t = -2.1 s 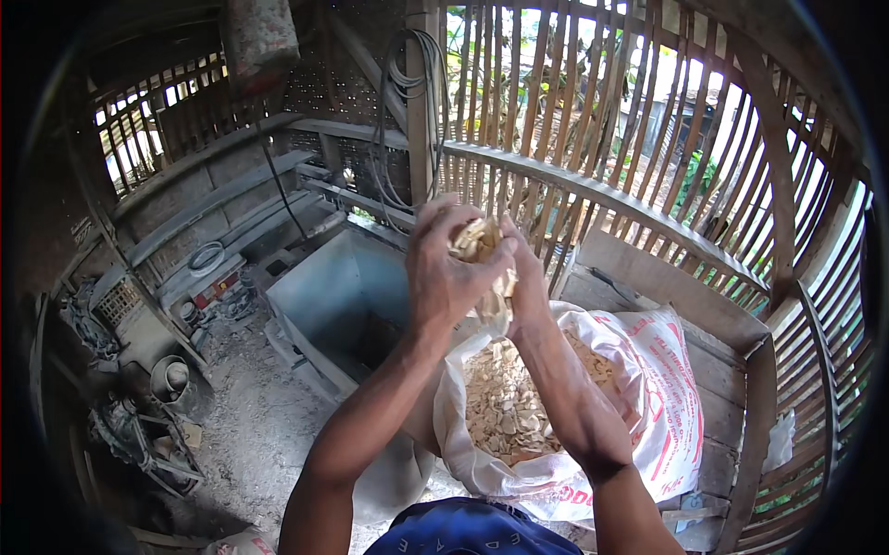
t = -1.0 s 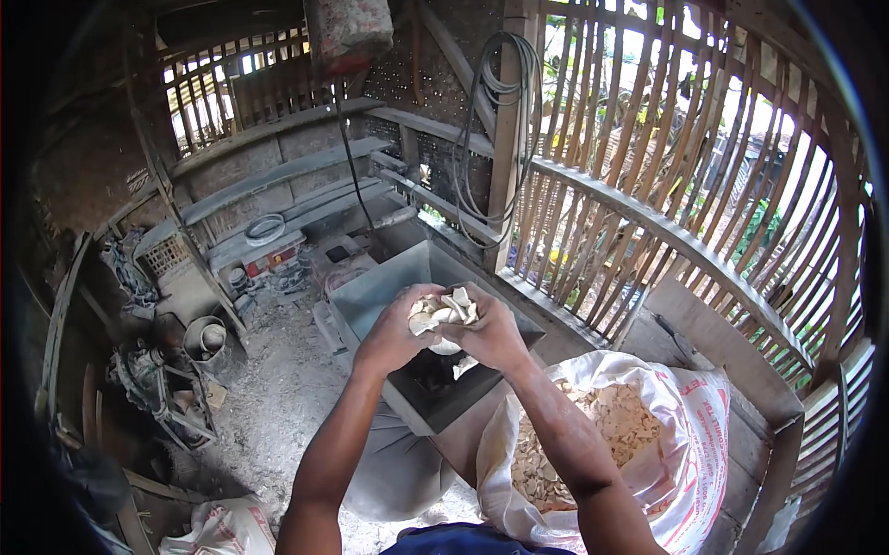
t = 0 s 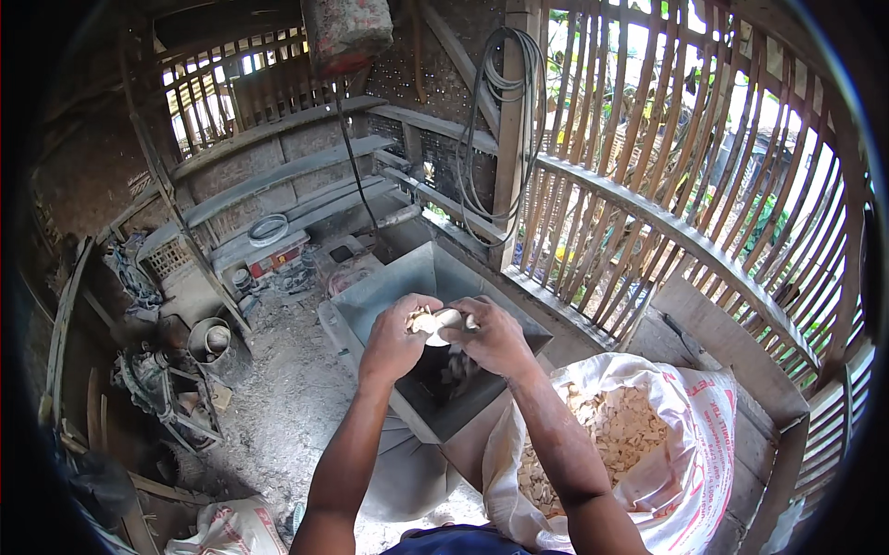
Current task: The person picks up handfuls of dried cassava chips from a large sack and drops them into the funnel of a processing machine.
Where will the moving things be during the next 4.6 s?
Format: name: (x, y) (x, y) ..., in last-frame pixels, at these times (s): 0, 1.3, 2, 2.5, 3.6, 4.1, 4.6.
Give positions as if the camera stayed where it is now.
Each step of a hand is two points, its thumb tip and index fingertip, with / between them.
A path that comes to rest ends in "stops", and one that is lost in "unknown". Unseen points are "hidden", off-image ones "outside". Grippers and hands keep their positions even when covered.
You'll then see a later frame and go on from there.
handful of dried cassava chips: hidden hidden (558, 479) (556, 453) (596, 414) (574, 307) (438, 314)
left hand: (425, 329)/(433, 305) (536, 472)/(538, 456) (544, 520)/(539, 447) (549, 487)/(533, 427) (594, 417)/(588, 401) (567, 298)/(554, 271) (414, 295)/(414, 287)
right hand: (448, 327)/(453, 309) (583, 448)/(599, 421) (571, 500)/(598, 453) (534, 496)/(600, 441) (602, 414)/(608, 400) (583, 294)/(583, 270) (432, 298)/(442, 286)

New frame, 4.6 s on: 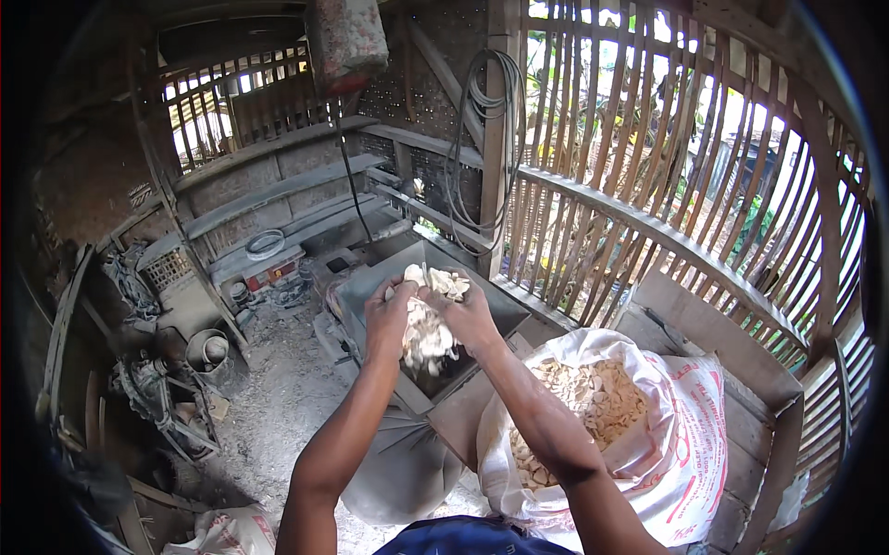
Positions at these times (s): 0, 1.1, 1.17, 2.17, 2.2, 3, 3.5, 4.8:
handful of dried cassava chips: hidden hidden hidden hidden hidden (567, 396) (567, 397) (597, 385)
left hand: (409, 286)/(409, 280) (413, 314)/(416, 302) (411, 314)/(416, 303) (430, 361)/(441, 367) (445, 386)/(455, 399) (572, 402)/(551, 368) (573, 401)/(561, 378) (613, 380)/(603, 348)
right hand: (425, 287)/(433, 278) (445, 318)/(447, 295) (445, 319)/(446, 297) (565, 385)/(559, 383) (578, 407)/(573, 410) (587, 381)/(596, 373) (573, 393)/(565, 390) (619, 372)/(605, 364)

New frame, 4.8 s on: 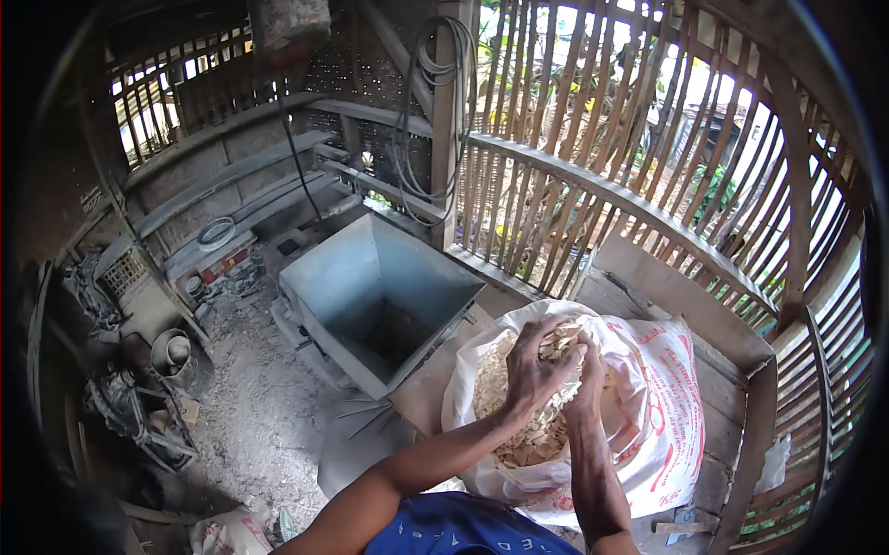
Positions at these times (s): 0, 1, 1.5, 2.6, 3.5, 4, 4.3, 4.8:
large white sack with red print: (581, 409) (581, 409) (581, 409) (581, 409) (576, 418) (572, 414) (602, 405) (591, 413)
handful of dried cassava chips: (563, 355) (385, 269) (383, 270) (349, 282) hidden hidden hidden hidden
left hand: (580, 349)/(566, 317) (383, 266)/(371, 236) (374, 285)/(370, 263) (364, 288)/(355, 270) (493, 403)/(496, 361) (601, 433)/(589, 415) (631, 333)/(631, 335) (693, 412)/(683, 400)
right hand: (584, 340)/(569, 332) (389, 256)/(384, 245) (385, 279)/(394, 263) (384, 285)/(389, 280) (689, 470)/(694, 477) (679, 488)/(668, 498) (735, 434)/(727, 438) (723, 463)/(725, 467)

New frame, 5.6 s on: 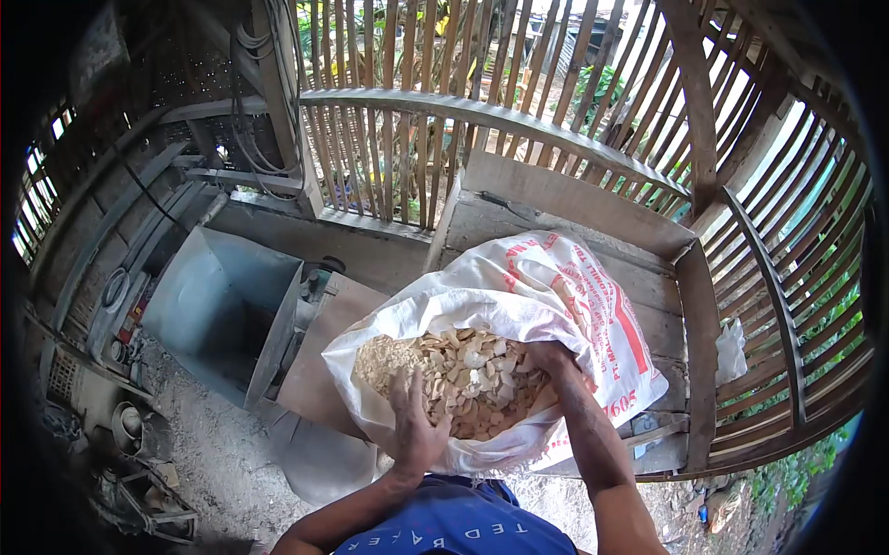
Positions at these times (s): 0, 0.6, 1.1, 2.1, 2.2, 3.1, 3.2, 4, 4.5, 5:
handful of dried cassava chips: hidden (442, 363) (441, 353) (441, 351) (441, 349) (434, 347) (438, 345) (406, 303) (226, 268) (227, 282)
left hand: (458, 420)/(430, 375) (462, 385)/(393, 343) (447, 362)/(396, 340) (434, 364)/(410, 342) (432, 363)/(409, 339) (408, 342)/(408, 340) (418, 340)/(414, 335) (393, 307)/(382, 289) (193, 258)/(199, 254) (226, 290)/(216, 296)
right hand: (517, 326)/(526, 317) (448, 337)/(471, 328) (439, 383)/(451, 327) (441, 380)/(448, 327) (439, 379)/(446, 326) (437, 347)/(440, 321) (443, 343)/(446, 318) (408, 299)/(418, 272) (211, 256)/(226, 239) (230, 291)/(235, 267)

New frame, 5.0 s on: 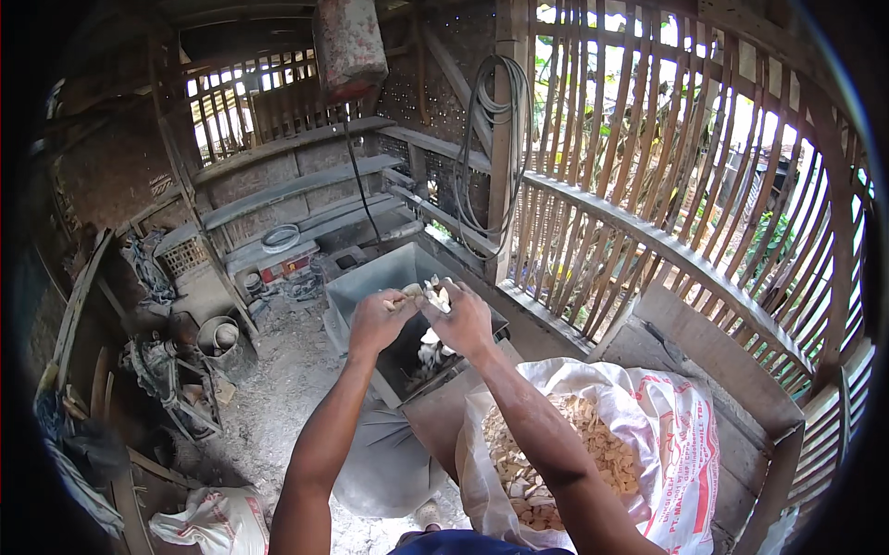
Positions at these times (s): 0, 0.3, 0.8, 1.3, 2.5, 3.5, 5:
handful of dried cassava chips: hidden hidden hidden hidden hidden (547, 443) (433, 275)
left hand: (419, 304)/(404, 303) (414, 308)/(402, 302) (402, 304)/(391, 301) (409, 319)/(391, 300) (533, 478)/(527, 448) (544, 434)/(525, 415) (418, 266)/(410, 254)
right hand: (423, 306)/(435, 290) (432, 309)/(434, 285) (424, 318)/(420, 295) (416, 309)/(423, 295) (581, 444)/(594, 431) (541, 434)/(557, 415) (436, 262)/(431, 261)

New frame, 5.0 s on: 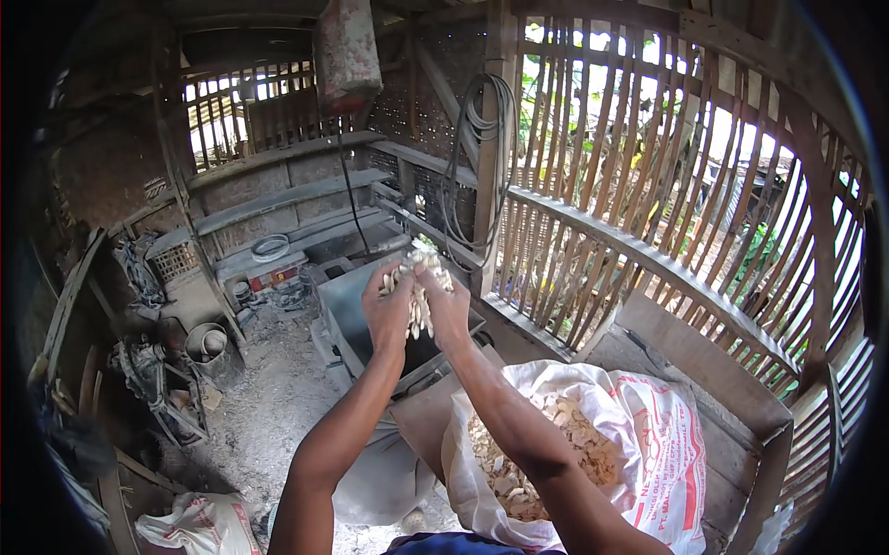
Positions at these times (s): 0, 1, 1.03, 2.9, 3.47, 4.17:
handful of dried cassava chips: (418, 282) (409, 311) (408, 311) hidden hidden hidden
handful of dried cassava chips: hidden hidden hidden hidden (524, 485) (524, 442)
left hand: (404, 272)/(397, 261) (399, 320)/(398, 305) (399, 319)/(398, 305) (521, 494)/(525, 451) (507, 514)/(504, 451) (524, 468)/(505, 417)
right hand: (421, 269)/(416, 269) (416, 314)/(425, 295) (417, 313)/(426, 296) (532, 536)/(570, 482) (531, 511)/(556, 466) (511, 473)/(559, 428)

